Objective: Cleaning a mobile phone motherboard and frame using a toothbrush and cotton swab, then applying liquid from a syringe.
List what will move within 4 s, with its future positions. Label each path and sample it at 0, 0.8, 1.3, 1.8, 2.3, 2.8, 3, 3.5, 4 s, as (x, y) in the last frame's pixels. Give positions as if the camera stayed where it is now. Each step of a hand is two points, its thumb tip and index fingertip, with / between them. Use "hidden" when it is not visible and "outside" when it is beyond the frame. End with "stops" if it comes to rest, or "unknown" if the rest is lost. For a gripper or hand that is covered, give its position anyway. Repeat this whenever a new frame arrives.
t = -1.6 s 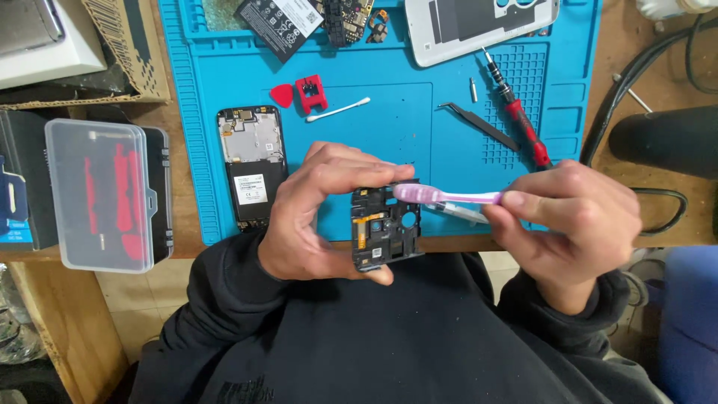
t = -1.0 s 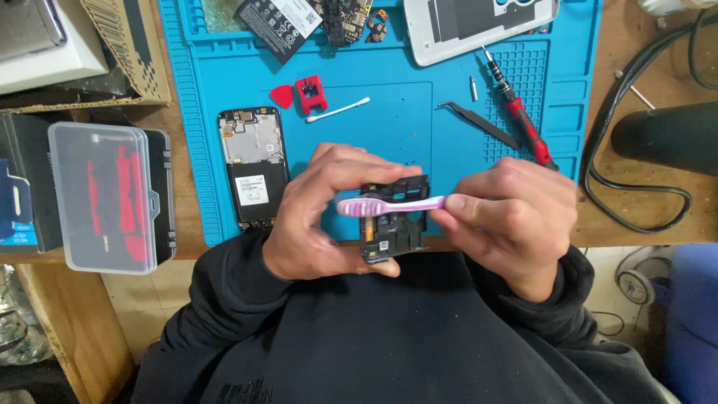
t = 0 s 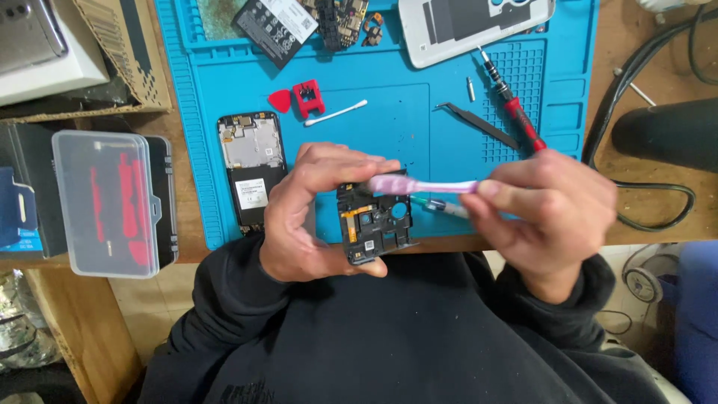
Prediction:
black plastic phone frame with orange flex cable: (375, 219) (369, 222) (369, 224) (384, 218) (390, 221) (373, 227) (378, 225) (377, 226) (379, 231)
purple and white toothbrush: (460, 187) (464, 189) (487, 183) (447, 200) (418, 207) (528, 170) (500, 204) (475, 228) (473, 225)
left hand: (389, 277)/(370, 172) (379, 282)/(364, 172) (378, 282)/(365, 172) (399, 270)/(381, 171) (397, 276)/(389, 174) (379, 288)/(367, 181) (387, 284)/(376, 177) (384, 287)/(373, 181) (381, 292)/(375, 186)
right hand: (465, 193)/(487, 199) (464, 191)/(490, 196) (482, 185)/(510, 192) (450, 203)/(474, 208) (423, 212)/(445, 208) (532, 170)/(551, 177) (506, 206)/(527, 209) (478, 230)/(505, 226) (489, 230)/(508, 237)

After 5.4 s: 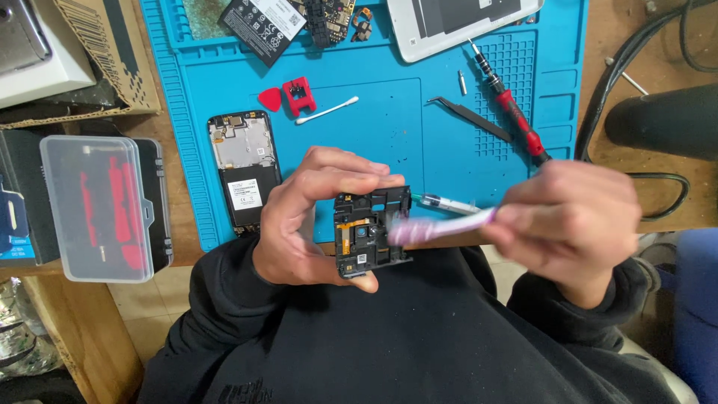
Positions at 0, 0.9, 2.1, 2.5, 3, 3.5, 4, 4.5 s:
purple and white toothbrush: (473, 221) (489, 213) (445, 244) (437, 249) (449, 205) (436, 226) (446, 209) (452, 196)
left hand: (374, 293)/(368, 185) (378, 290)/(374, 186) (397, 276)/(376, 184) (398, 285)/(381, 190) (389, 297)/(385, 196) (390, 294)/(390, 190) (388, 289)/(385, 185) (389, 288)/(392, 185)
right hand: (488, 223)/(509, 230) (501, 223)/(522, 227) (450, 251)/(475, 239) (441, 254)/(466, 244) (454, 212)/(491, 209) (443, 232)/(470, 224) (453, 214)/(485, 217) (462, 199)/(493, 199)

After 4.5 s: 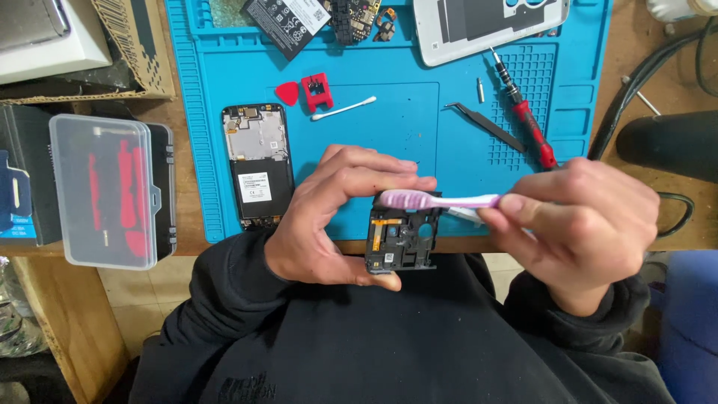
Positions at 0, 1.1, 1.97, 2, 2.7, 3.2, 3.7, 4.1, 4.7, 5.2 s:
black plastic phone frame with orange flex cable: (403, 233) (403, 234) (403, 232) (402, 230) (402, 226) (401, 226) (402, 225) (401, 224) (392, 219) (401, 229)
purple and white toothbrush: (471, 202) (468, 207) (455, 222) (462, 209) (463, 201) (470, 201) (457, 213) (467, 198) (541, 173) (459, 190)
left hand: (403, 290)/(413, 188) (407, 292)/(414, 191) (403, 289)/(408, 184) (403, 288)/(407, 185) (405, 284)/(403, 178) (405, 282)/(402, 177) (405, 284)/(406, 179) (405, 283)/(403, 177) (389, 278)/(393, 169) (399, 286)/(410, 177)
right hand: (481, 205)/(512, 208) (484, 212)/(512, 222) (477, 214)/(502, 233) (480, 209)/(504, 230) (479, 202)/(501, 221) (475, 204)/(504, 205) (466, 217)/(491, 226) (472, 203)/(498, 203) (549, 182)/(582, 171) (442, 206)/(445, 204)

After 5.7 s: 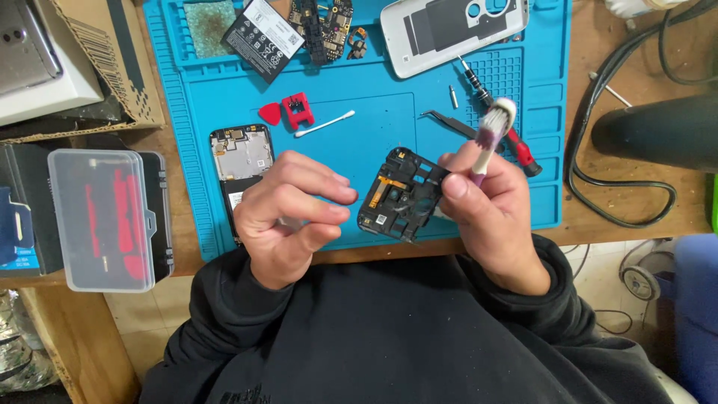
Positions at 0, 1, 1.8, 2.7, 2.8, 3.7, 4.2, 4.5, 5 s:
black plastic phone frame with orange flex cable: (403, 195) (377, 222) (381, 220) (387, 214) (387, 212) (393, 215) (391, 214) (380, 211) (328, 196)
purple and white toothbrush: (485, 155) (431, 165) (404, 245) (424, 234) (422, 233) (406, 246) (508, 238) (563, 265) (443, 179)
left hand: (334, 228)/(342, 218) (371, 282)/(370, 163) (399, 252)/(381, 167) (402, 270)/(388, 167) (403, 267)/(388, 166) (410, 264)/(404, 175) (400, 265)/(392, 163) (379, 264)/(367, 157) (335, 257)/(291, 141)
right hand: (451, 178)/(460, 199) (417, 193)/(412, 198) (388, 244)/(392, 234) (421, 225)/(427, 221) (411, 232)/(419, 227) (406, 239)/(411, 235) (463, 231)/(454, 230) (504, 263)/(509, 264) (460, 193)/(472, 181)

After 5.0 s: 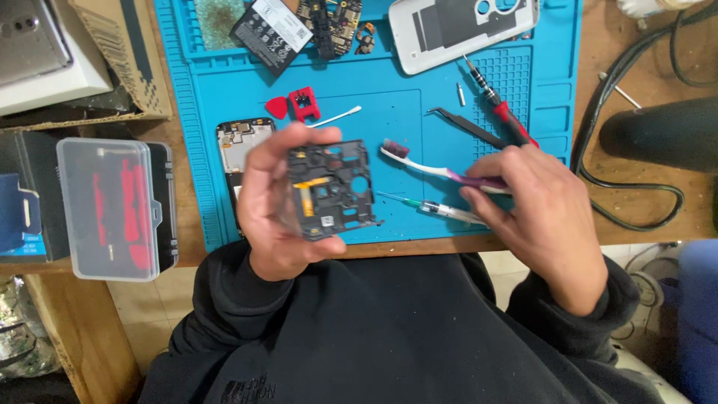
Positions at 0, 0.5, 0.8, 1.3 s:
black plastic phone frame with orange flex cable: (332, 190) (355, 206) (363, 204) (373, 202)
purple and white toothbrush: (449, 174) (427, 182) stops
syringe with green needle hub: (452, 212) (451, 219) (489, 221) (469, 238)
left hand: (338, 251)/(297, 134) (357, 267)/(330, 160) (367, 266)/(340, 160) (384, 260)/(347, 165)
right hand: (464, 191)/(477, 179) (445, 222)/(467, 209) (514, 226)/(521, 201) (526, 235)/(549, 220)

